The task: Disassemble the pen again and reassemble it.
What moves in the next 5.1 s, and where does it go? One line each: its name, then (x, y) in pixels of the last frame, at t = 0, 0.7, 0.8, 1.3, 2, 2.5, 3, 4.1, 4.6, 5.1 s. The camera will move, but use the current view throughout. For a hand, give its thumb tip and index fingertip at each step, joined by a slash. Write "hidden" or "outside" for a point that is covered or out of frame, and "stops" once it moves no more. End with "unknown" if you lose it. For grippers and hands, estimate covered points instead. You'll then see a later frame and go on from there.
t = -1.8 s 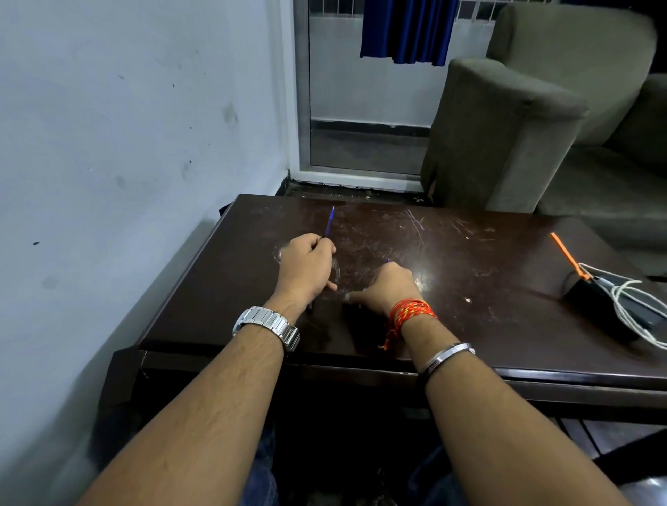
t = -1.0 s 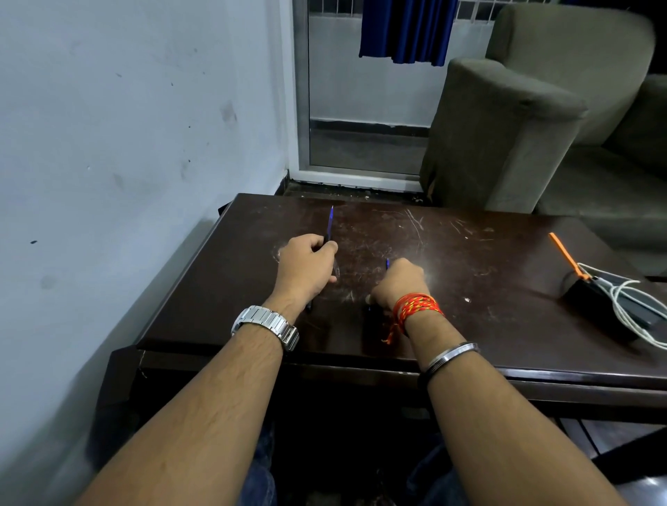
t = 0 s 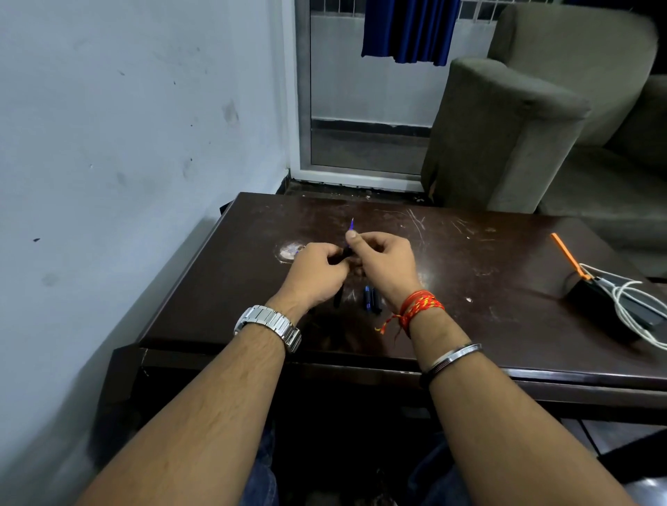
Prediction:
black pen barrel: (342, 276) (333, 253) (337, 256) (334, 257) (312, 252) (282, 254) hidden (332, 257) (340, 258) (340, 259)
blue ink refill: (350, 230) (376, 237) (375, 234) (367, 236) (410, 278) (406, 273) stops
blue ink refill: hidden hidden hidden hidden hidden (295, 260) (295, 267) (363, 225) (384, 213) (361, 224)
left hand: (351, 258)/(352, 269) (349, 254)/(349, 266) (360, 255)/(362, 261) (353, 254)/(357, 261) (320, 255)/(320, 271) (288, 267)/(288, 273) (289, 286)/(287, 285) (349, 251)/(342, 270) (354, 259)/(362, 261) (356, 259)/(364, 257)
right hand: (347, 233)/(345, 249) (384, 220)/(378, 229) (379, 223)/(373, 232) (364, 246)/(360, 254) (417, 284)/(423, 283) (409, 267)/(413, 275) (374, 248)/(381, 272) (353, 228)/(360, 251) (378, 214)/(374, 213) (346, 230)/(349, 229)

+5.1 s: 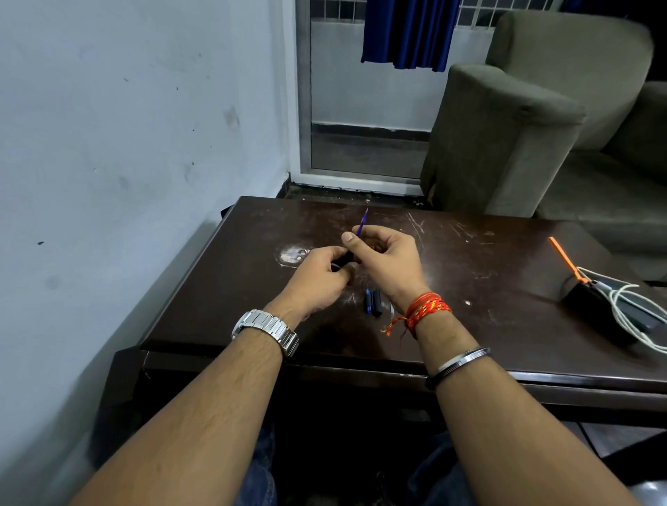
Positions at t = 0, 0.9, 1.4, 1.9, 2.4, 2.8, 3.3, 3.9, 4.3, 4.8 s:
black pen barrel: (341, 262) (335, 258) (335, 259) (343, 278) stops
blue ink refill: (361, 227) (343, 230) (343, 231) (356, 245) (356, 244) (357, 243) hidden hidden hidden hidden
blue-tipped pen grip section: (368, 302) (361, 299) (357, 297) (380, 216) (371, 216) (370, 216) (352, 236) stops
left hand: (356, 263)/(364, 261) (347, 255)/(349, 252) (347, 259)/(349, 254) (357, 275)/(360, 271) (352, 276)/(358, 270) (355, 275)/(358, 268) (354, 268)/(357, 262) stops
right hand: (346, 234)/(349, 233) (355, 298)/(371, 293) (357, 295)/(363, 292) (378, 217)/(381, 207) (368, 220)/(373, 208) (368, 220)/(371, 207) (352, 240)/(350, 233) (351, 237)/(355, 230) (346, 239)/(354, 234) (342, 239)/(353, 232)

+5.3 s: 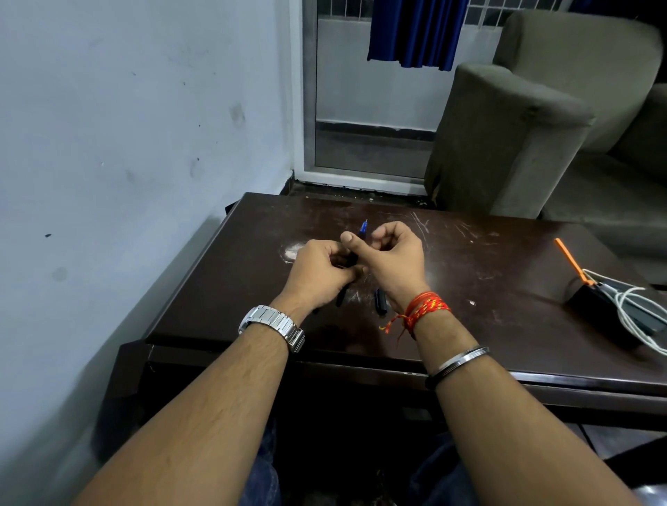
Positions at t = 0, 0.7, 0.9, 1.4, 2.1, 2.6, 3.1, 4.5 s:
black pen barrel: (346, 279) (347, 278) (348, 277) (350, 277) (345, 277) (349, 283) (349, 283) (326, 277)
dark pen cap: (380, 302) (380, 302) (380, 302) (380, 302) (383, 250) (386, 204) (381, 206) (332, 231)
left hand: (364, 270)/(362, 258) (363, 268)/(361, 259) (364, 267)/(363, 258) (359, 261)/(363, 260) (358, 263)/(351, 257) (360, 272)/(354, 264) (359, 271)/(356, 266) (337, 262)/(329, 255)
right hand: (347, 233)/(367, 237) (355, 229)/(357, 228) (355, 228)/(364, 234) (358, 230)/(358, 230) (368, 301)/(380, 290) (382, 213)/(397, 188) (378, 216)/(389, 190) (347, 245)/(382, 212)

